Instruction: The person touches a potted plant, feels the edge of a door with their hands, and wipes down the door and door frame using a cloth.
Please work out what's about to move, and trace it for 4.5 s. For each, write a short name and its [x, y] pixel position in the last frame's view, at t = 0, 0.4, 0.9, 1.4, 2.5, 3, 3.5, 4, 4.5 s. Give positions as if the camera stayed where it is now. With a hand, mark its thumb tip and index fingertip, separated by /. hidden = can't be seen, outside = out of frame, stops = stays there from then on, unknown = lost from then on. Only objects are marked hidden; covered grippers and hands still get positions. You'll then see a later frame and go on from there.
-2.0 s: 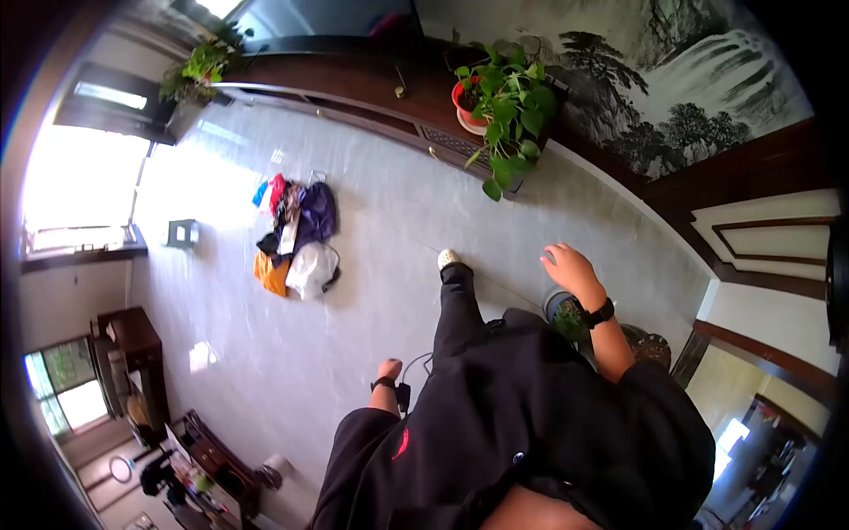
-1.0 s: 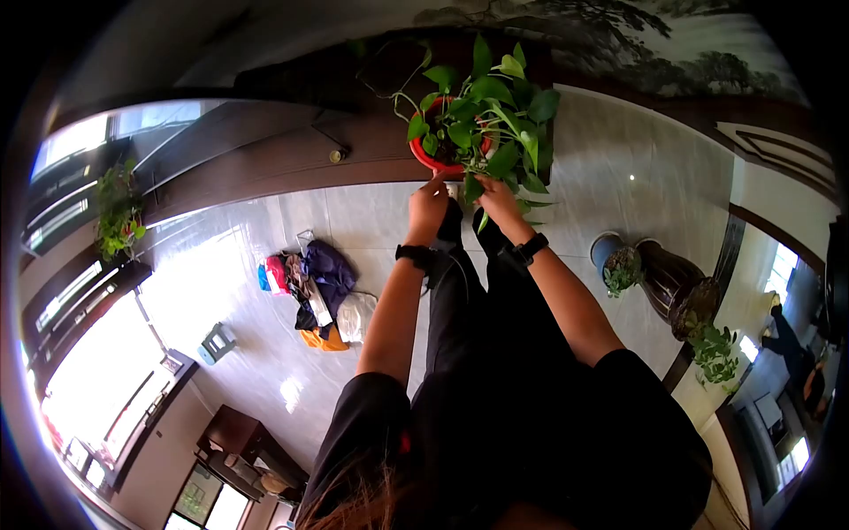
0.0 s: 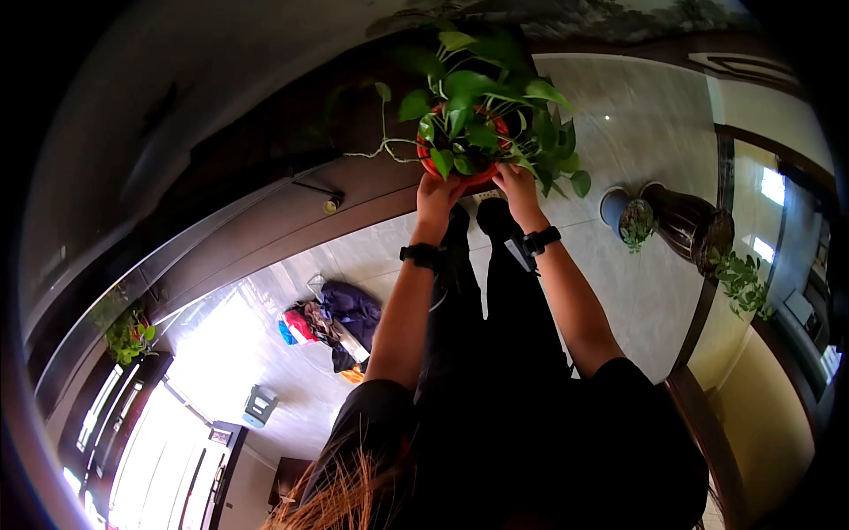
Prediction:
leafy plant in red pot: [467, 132] [470, 130] [513, 78] stops
left hand: [453, 174]/[449, 160] [453, 180]/[445, 156] [441, 170]/[444, 161] [464, 221]/[467, 217] unknown
right hand: [498, 159]/[493, 158] [514, 171]/[506, 160] [510, 204]/[502, 188] [615, 275]/[611, 266] [775, 162]/[771, 151] [790, 154]/[787, 147] [814, 194]/[813, 188] unknown

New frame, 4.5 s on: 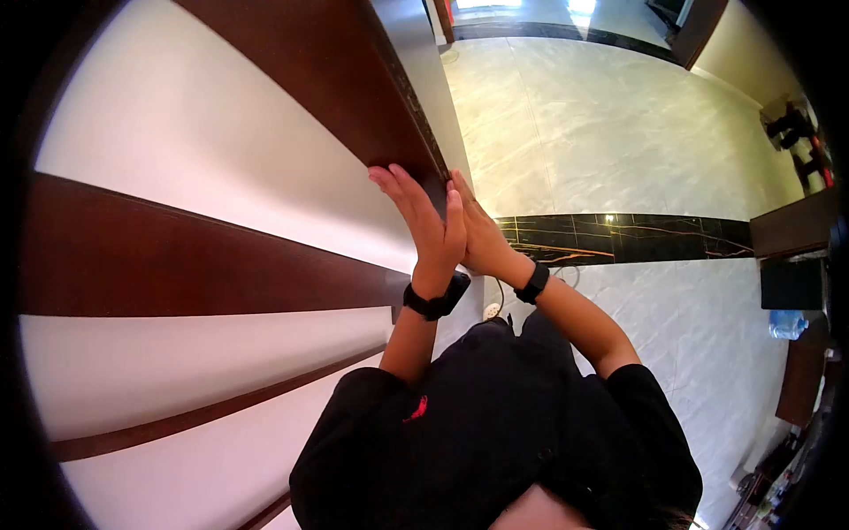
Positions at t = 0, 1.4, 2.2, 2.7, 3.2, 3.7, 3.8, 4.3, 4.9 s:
left hand: [452, 190]/[389, 161] [412, 124]/[362, 109] [447, 180]/[413, 157] [462, 179]/[417, 170] [452, 185]/[426, 171] [429, 233]/[308, 237] [415, 325]/[219, 360] unknown
right hand: [450, 226]/[450, 177] [525, 136]/[507, 109] [462, 133]/[450, 123] [450, 133]/[445, 113] [454, 128]/[446, 120] [458, 134]/[445, 126] [459, 138]/[446, 132] [460, 148]/[453, 138] [456, 146]/[451, 141]

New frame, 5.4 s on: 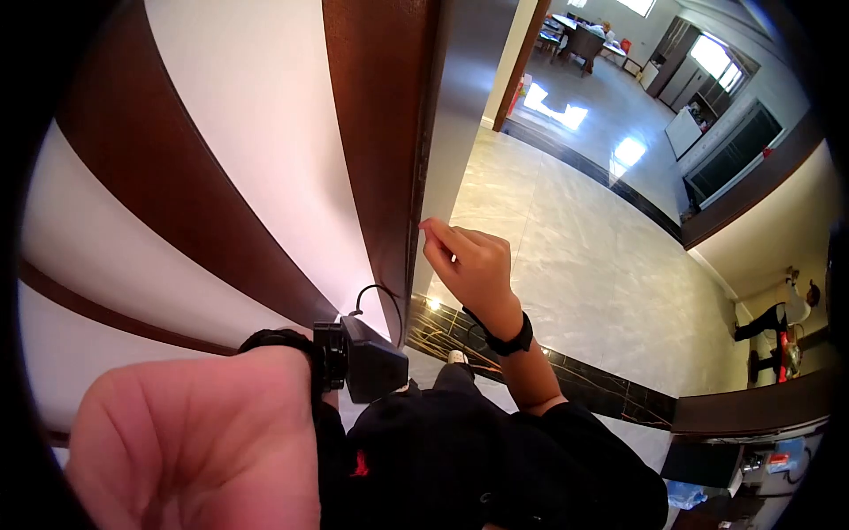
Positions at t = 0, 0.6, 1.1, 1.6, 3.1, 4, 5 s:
right hand: [434, 234]/[433, 226] [437, 231]/[431, 224] [424, 243]/[424, 234] [412, 205]/[420, 191] [411, 244]/[422, 234] [410, 214]/[434, 200] [418, 214]/[439, 206]

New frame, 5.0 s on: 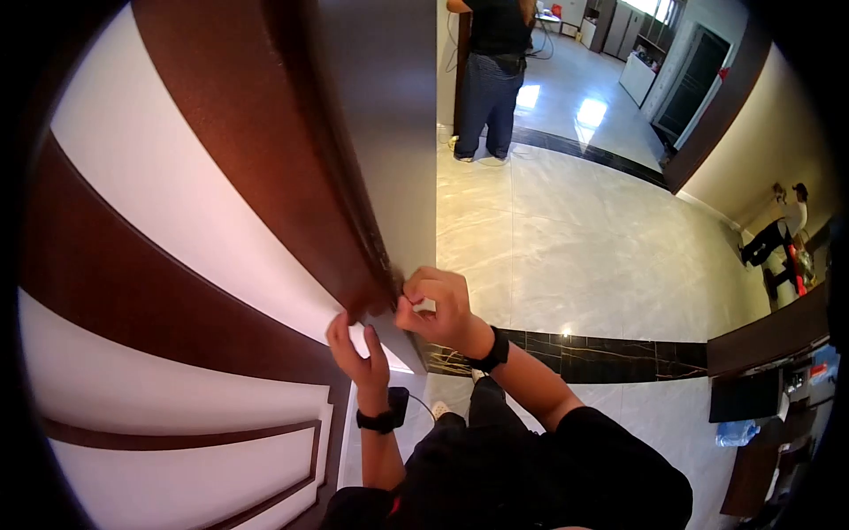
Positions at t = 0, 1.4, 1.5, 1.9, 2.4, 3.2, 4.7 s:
left hand: [362, 320]/[337, 303] [379, 334]/[373, 327] [377, 341]/[373, 334] [366, 329]/[370, 319] [379, 336]/[382, 322] [378, 326]/[376, 314] [397, 359]/[399, 334]
right hand: [391, 289]/[407, 280] [409, 332]/[414, 329] [411, 336]/[414, 335] [410, 299]/[413, 312] [418, 322]/[421, 321] [410, 305]/[414, 316] [459, 397]/[463, 397]

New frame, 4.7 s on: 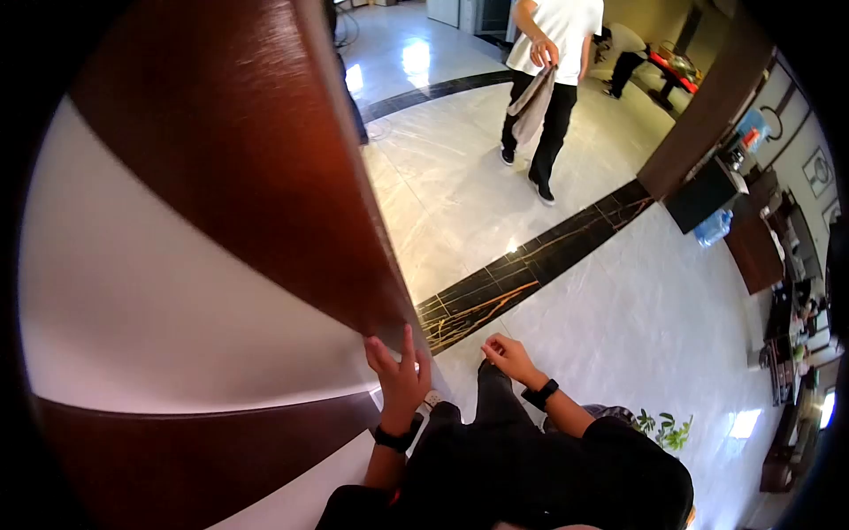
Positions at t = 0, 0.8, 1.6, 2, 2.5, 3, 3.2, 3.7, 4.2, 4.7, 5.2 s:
gray cleaning cloth: [532, 106] [621, 323] [569, 294] [519, 289] [489, 274] [372, 274] [383, 278] [401, 291] [372, 222] [391, 197] [373, 190]
left hand: [416, 349]/[403, 325] [684, 303]/[703, 278] [535, 322]/[535, 295] [501, 298]/[493, 268] [455, 306]/[446, 302] [403, 293]/[357, 336] [396, 299]/[363, 325] [404, 321]/[404, 360] [399, 226]/[388, 239] [423, 221]/[417, 238] [438, 239]/[437, 244]
right hand: [484, 344]/[487, 342] [620, 311]/[615, 317] [561, 291]/[550, 289] [539, 284]/[525, 281] [512, 233]/[516, 235] [396, 269]/[354, 228] [390, 299]/[370, 297] [398, 272]/[388, 271] [388, 208]/[353, 210] [348, 181]/[336, 184] [316, 139]/[302, 142]

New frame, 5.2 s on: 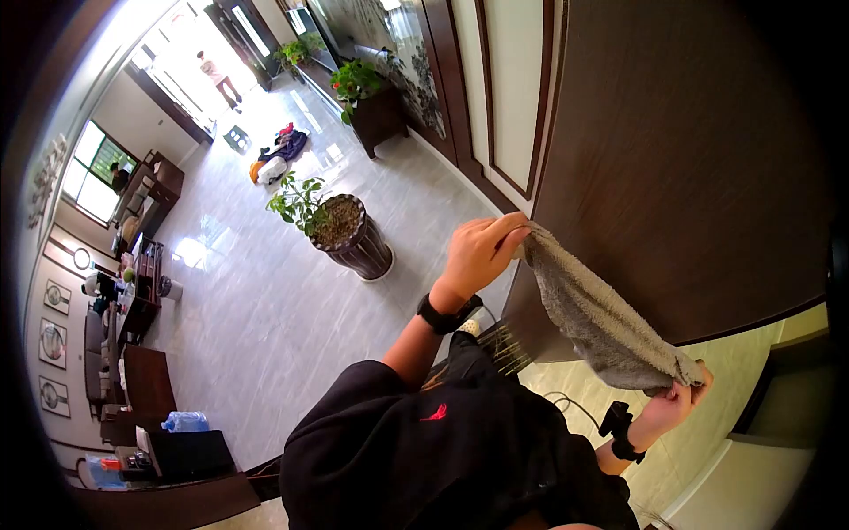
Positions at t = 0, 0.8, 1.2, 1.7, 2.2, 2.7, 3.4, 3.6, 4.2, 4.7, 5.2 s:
gray cleaning cloth: [600, 322] [615, 277] [606, 302] [642, 300] hidden hidden [585, 247] [567, 227] [547, 227] [584, 256] [622, 307]
left hand: [521, 228]/[521, 221] [574, 211]/[553, 171] [559, 258]/[552, 228] [616, 309]/[629, 287] [655, 456]/[656, 467] [662, 435]/[660, 410] [536, 276]/[539, 248] [527, 214]/[528, 204] [523, 220]/[523, 207] [535, 246]/[535, 234] [598, 317]/[610, 328]
right hand: [684, 377]/[697, 366] [666, 326]/[715, 355] [641, 320]/[666, 338] [603, 297]/[622, 276] [596, 300]/[614, 278] [596, 304]/[610, 282] [572, 255]/[564, 220] [555, 230]/[545, 200] [525, 216]/[525, 217] [588, 268]/[613, 248] [622, 324]/[656, 322]

